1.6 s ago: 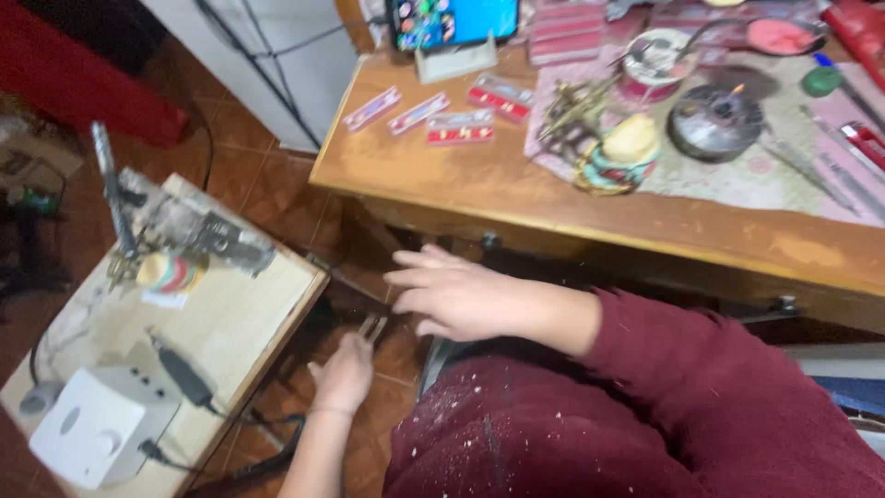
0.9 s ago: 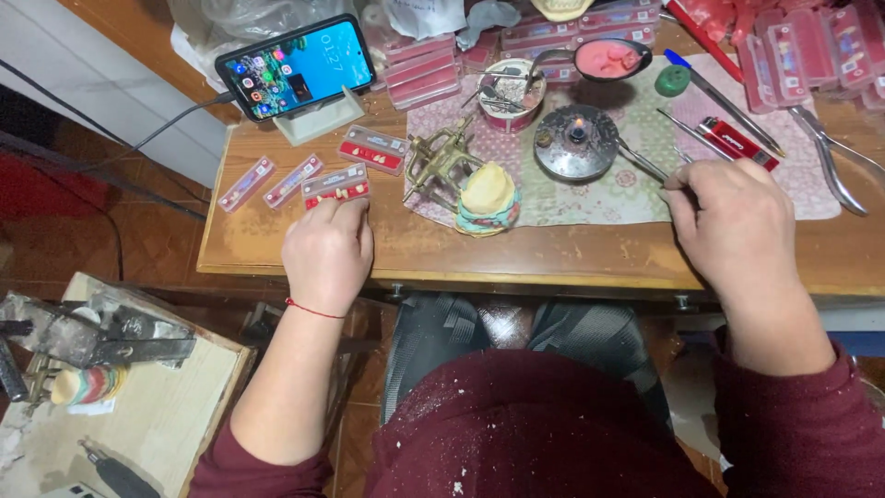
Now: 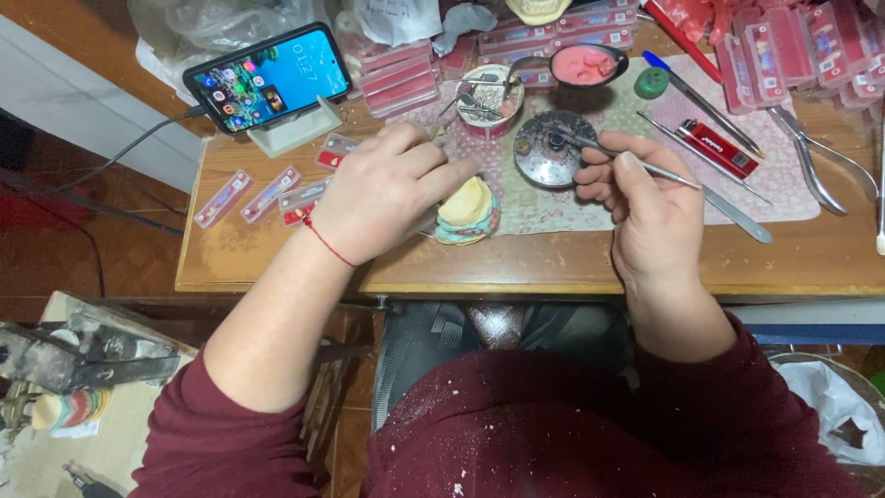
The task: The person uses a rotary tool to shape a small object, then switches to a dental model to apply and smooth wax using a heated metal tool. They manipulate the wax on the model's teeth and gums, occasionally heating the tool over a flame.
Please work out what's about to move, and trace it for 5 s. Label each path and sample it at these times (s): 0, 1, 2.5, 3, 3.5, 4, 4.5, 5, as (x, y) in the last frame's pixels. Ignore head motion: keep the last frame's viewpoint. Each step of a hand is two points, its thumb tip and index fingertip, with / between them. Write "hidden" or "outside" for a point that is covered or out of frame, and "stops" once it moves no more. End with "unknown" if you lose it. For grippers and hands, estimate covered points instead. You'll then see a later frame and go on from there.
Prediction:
brass articulator with dental models: (454, 201) (463, 195) (415, 178) (412, 177) (403, 179) stops
metal wax knife: (636, 163) (572, 194) (607, 161) (603, 161) (600, 164) (599, 164) (599, 163) (586, 174)
left hand: (437, 191)/(472, 163) (438, 211)/(467, 155) (406, 177)/(359, 129) (402, 179)/(351, 134) (392, 177)/(339, 135) (395, 179)/(340, 136) (397, 179)/(343, 136) (388, 176)/(338, 136)
right hand: (624, 155)/(609, 137) (543, 210)/(541, 200) (610, 164)/(595, 150) (612, 160)/(589, 150) (619, 162)/(597, 153) (621, 162)/(598, 153) (621, 161)/(598, 153) (607, 179)/(584, 159)

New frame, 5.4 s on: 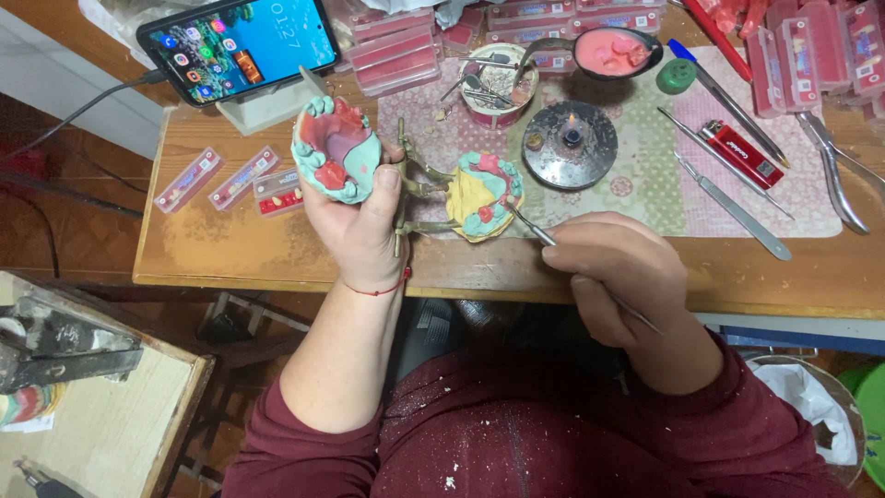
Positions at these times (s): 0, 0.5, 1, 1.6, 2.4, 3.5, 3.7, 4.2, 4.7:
metal wax knife: (581, 267) (562, 273) (560, 274) (562, 272) (711, 101) (713, 97) (711, 97) (683, 126) (635, 202)
right hand: (580, 266)/(560, 254) (554, 273)/(539, 259) (551, 274)/(537, 261) (553, 272)/(537, 256) (723, 85)/(697, 90) (736, 86)/(700, 87) (742, 86)/(697, 87) (733, 107)/(685, 117) (683, 186)/(636, 191)

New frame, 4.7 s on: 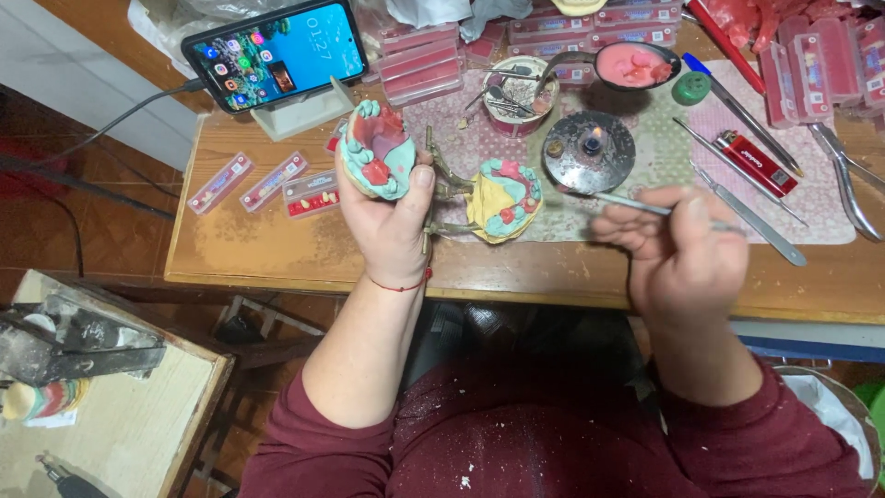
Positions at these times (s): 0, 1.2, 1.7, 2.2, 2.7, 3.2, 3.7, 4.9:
brass articulator with dental models: (437, 173) (441, 176) (457, 187) (451, 182) (448, 178) (451, 178) (453, 174) (431, 193)
metal wax knife: (650, 209) (648, 231) (682, 191) (677, 199) (673, 195) stops
left hand: (427, 171)/(369, 117) (433, 169)/(382, 114) (453, 176)/(410, 109) (448, 179)/(412, 102) (443, 181)/(397, 102) (447, 182)/(411, 112) (445, 184)/(401, 101) (418, 182)/(418, 98)
right hand: (697, 195)/(651, 199) (647, 253)/(628, 236) (692, 206)/(693, 196) (671, 207)/(674, 201) (677, 206)/(690, 204) (671, 209)/(688, 202) (669, 210)/(691, 201) (360, 245)/(360, 237)

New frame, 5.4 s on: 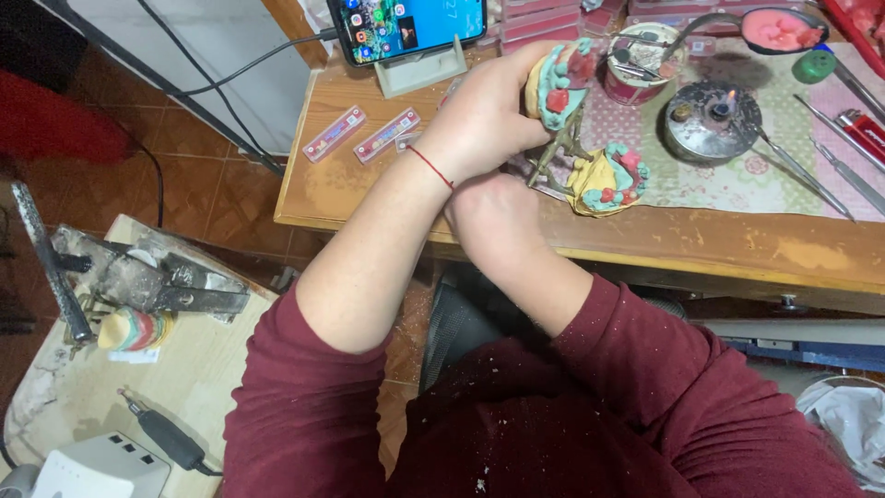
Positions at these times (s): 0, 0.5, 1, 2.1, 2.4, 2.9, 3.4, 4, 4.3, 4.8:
brass articulator with dental models: (571, 141) (572, 128) (590, 127) (597, 131) (595, 132) stops
small artificial tooth: hidden hidden hidden hidden hidden hidden hidden hidden (697, 190) (650, 184)
left hand: (550, 130)/(572, 45) (563, 125)/(568, 44) (585, 120)/(572, 59) (587, 125)/(574, 67) (586, 126)/(572, 67) stops
right hand: (464, 200)/(470, 206) (596, 231)/(592, 224) (754, 190)/(759, 181) (763, 175)/(773, 173) (731, 172)/(750, 159) (730, 178)/(735, 174) (763, 175)/(759, 167) (759, 180)/(757, 174) (718, 193)/(715, 181) (666, 194)/(665, 178)

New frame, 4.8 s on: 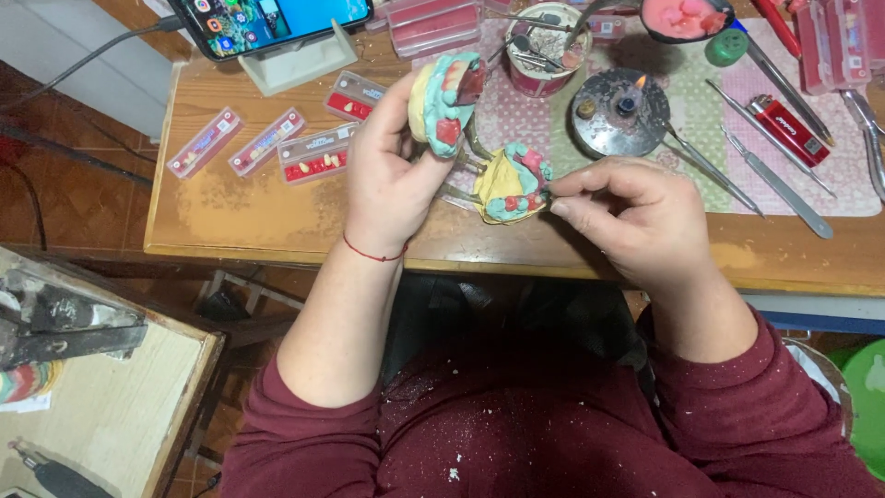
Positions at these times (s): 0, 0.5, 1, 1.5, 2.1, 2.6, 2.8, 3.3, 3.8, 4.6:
small artificial tooth: (548, 195) (561, 190) (533, 207) stops
right hand: (564, 206)/(562, 188) (562, 199)/(560, 178) (531, 216)/(533, 197) (531, 212)/(534, 194) (534, 214)/(536, 196) (536, 214)/(542, 198) (537, 214)/(544, 196) (538, 218)/(533, 195) stops

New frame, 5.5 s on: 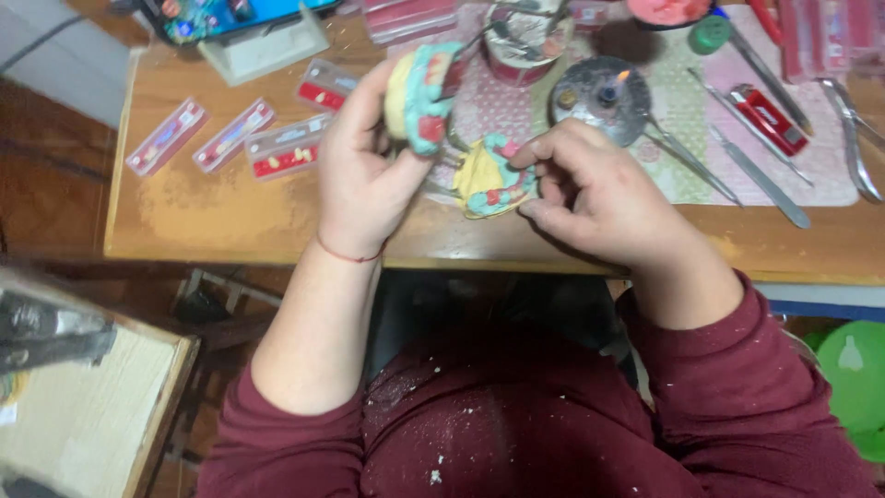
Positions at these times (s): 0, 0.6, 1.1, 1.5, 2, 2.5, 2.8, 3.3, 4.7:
brass articulator with dental models: (451, 142) (450, 131) (422, 142) (414, 141) (413, 148) stops
thin double-ended metal carver: (752, 126) (752, 126) (740, 123) (831, 120) (639, 217) (616, 259) (609, 262) (632, 233) outside
left hand: (444, 133)/(416, 62) (456, 123)/(398, 45) (405, 95)/(365, 46) (403, 99)/(368, 55) (405, 106)/(368, 56) (410, 107)/(371, 54) (411, 107)/(370, 55) (412, 110)/(371, 53) (412, 115)/(363, 58)
right hand: (529, 206)/(522, 167) (754, 154)/(771, 155) (795, 164)/(815, 148) (810, 184)/(813, 176) (563, 196)/(568, 193) (537, 213)/(570, 213) (532, 215)/(564, 214) (557, 203)/(589, 200) outside

